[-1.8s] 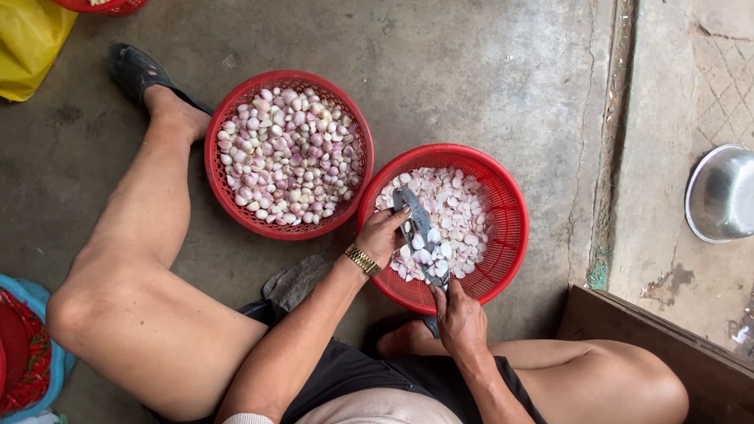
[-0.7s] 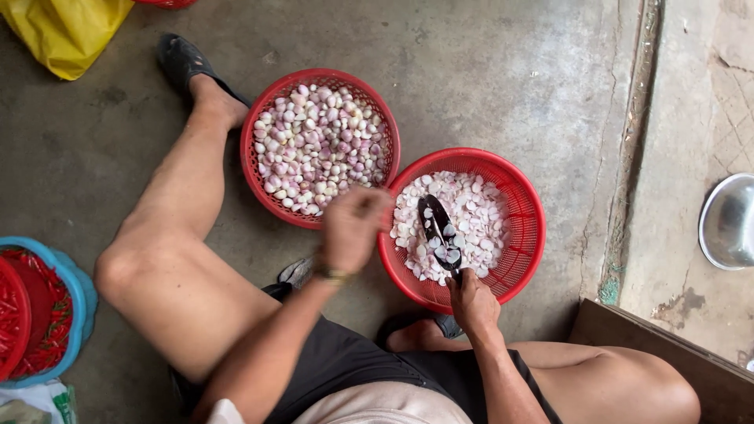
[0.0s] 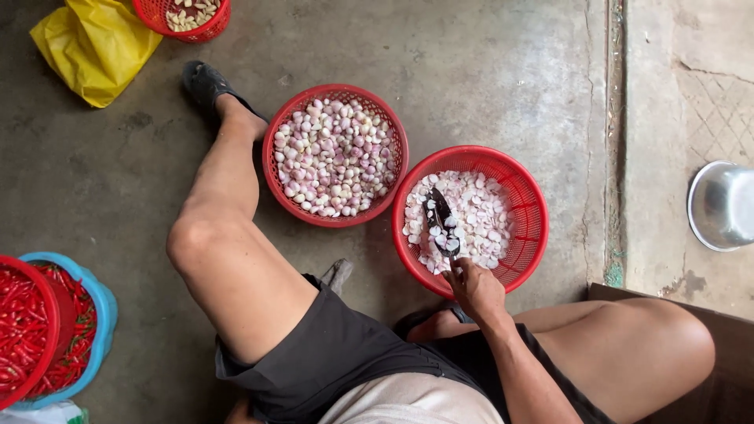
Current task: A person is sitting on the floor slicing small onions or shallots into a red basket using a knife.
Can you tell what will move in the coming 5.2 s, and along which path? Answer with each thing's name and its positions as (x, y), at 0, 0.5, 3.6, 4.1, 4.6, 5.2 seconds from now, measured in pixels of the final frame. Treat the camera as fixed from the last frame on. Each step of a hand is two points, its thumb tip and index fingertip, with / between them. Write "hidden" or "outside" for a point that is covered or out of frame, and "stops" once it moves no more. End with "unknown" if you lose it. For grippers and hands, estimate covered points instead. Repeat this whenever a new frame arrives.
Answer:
dark metal slicing knife: (445, 230) (458, 253) stops
gray cloth rag: (337, 277) (119, 381) hidden hidden (196, 358) (143, 363)
left hand: (206, 285)/(202, 294) (103, 371)/(121, 357) unknown
right hand: (448, 275)/(456, 269) (374, 321)/(367, 267) unknown

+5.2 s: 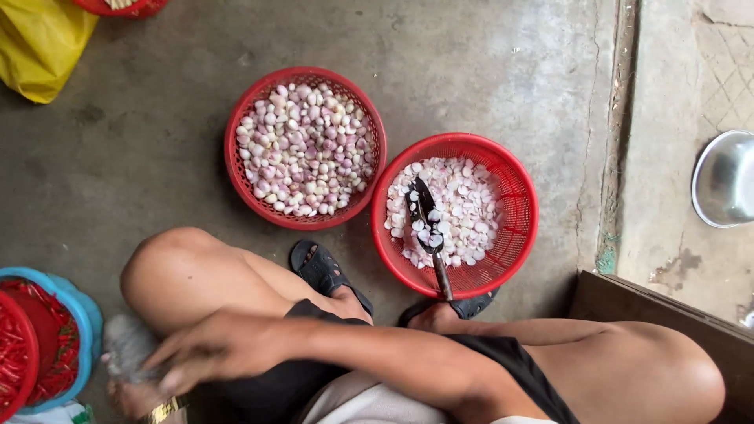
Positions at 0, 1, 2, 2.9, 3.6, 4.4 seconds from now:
dark metal slicing knife: (429, 231) (484, 212) (462, 222) (441, 232) (439, 232) (443, 237)
gray cloth rag: (130, 349) (232, 260) stops
peeled shallot: hidden hidden (379, 195) (409, 221) (410, 220) (427, 218)
left hand: (163, 392)/(167, 375) (288, 191)/(283, 179) (379, 203)/(378, 186) (412, 207)/(416, 204) (417, 211)/(421, 207) (435, 188)/(430, 203)
right hand: (189, 380)/(157, 360) (485, 261)/(491, 278) (459, 261)/(469, 265) (462, 276)/(473, 277) (461, 272)/(471, 282) (463, 273)/(469, 285)

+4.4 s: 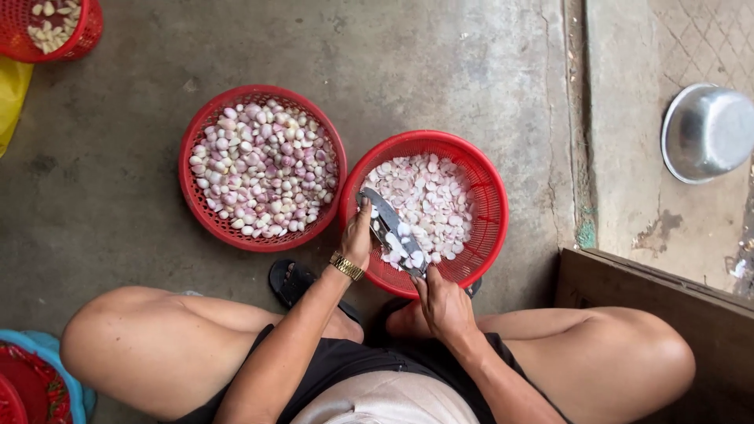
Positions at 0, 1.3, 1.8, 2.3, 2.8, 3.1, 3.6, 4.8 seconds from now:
dark metal slicing knife: (398, 237) (422, 209) (409, 225) (425, 208) (415, 224) (420, 212) (413, 218) (431, 206)
peeled shallot: (376, 221) (415, 233) (392, 222) (417, 228) (399, 226) (411, 226) (398, 216) (412, 229)
left hand: (375, 192)/(380, 204) (409, 223)/(420, 224) (391, 210)/(392, 218) (411, 216)/(419, 219) (404, 214)/(405, 224) (410, 219)/(414, 225) (407, 216)/(405, 227) (406, 229)/(408, 235)
right hand: (418, 273)/(429, 282) (433, 247)/(443, 263) (427, 270)/(440, 282) (435, 255)/(444, 269) (431, 269)/(443, 281) (433, 258)/(444, 271) (426, 263)/(438, 275) (444, 258)/(456, 257)

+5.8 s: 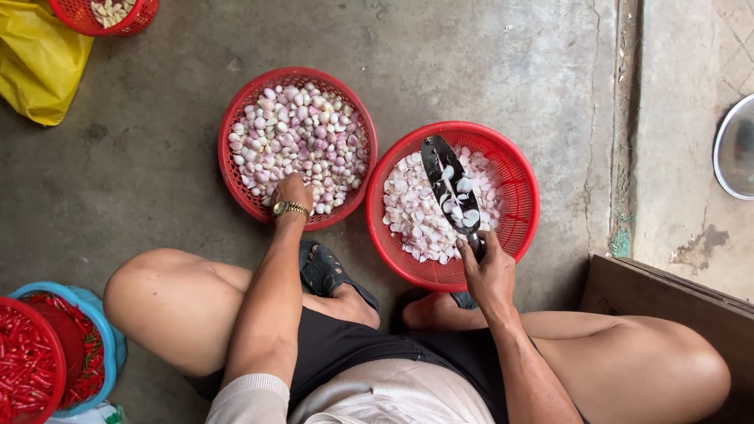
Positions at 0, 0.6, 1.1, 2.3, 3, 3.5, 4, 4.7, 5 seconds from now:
dark metal slicing knife: (455, 194) (443, 206) (437, 207) (433, 216) (430, 218) (445, 205) (455, 203) (436, 205) (428, 220)
peeled shallot: hidden (399, 201) (422, 219) (411, 206) (411, 209) (422, 213) hidden hidden hidden
peeled shallot: hidden hidden hidden hidden hidden hidden hidden (370, 170) (393, 202)
left hand: (310, 185)/(301, 186) (384, 186)/(400, 196) (416, 202)/(425, 211) (413, 190)/(413, 205) (413, 192)/(414, 200) (425, 215)/(427, 207) (362, 168)/(361, 163) (360, 165)/(369, 160) (385, 167)/(406, 178)
right hand: (460, 244)/(472, 241) (451, 256)/(463, 265) (448, 252)/(461, 268) (445, 262)/(459, 275) (444, 264)/(458, 275) (454, 248)/(465, 264) (457, 246)/(467, 262) (449, 249)/(459, 260) (446, 264)/(460, 272)

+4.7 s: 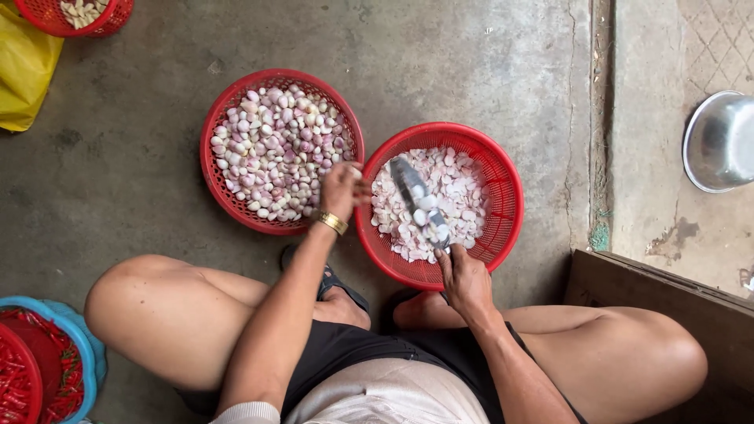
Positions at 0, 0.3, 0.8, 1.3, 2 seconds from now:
dark metal slicing knife: (423, 207) (416, 223) (417, 224) (433, 208) (423, 217)
peeled shallot: (356, 174) (381, 206) (394, 211) (417, 218) (405, 214)
left hand: (346, 170)/(355, 165) (372, 171)/(393, 181) (397, 185)/(408, 200) (407, 200)/(416, 212) (404, 203)/(409, 207)
right hand: (437, 251)/(447, 262) (436, 266)/(448, 273) (436, 264)/(449, 275) (445, 252)/(457, 266) (438, 264)/(454, 270)

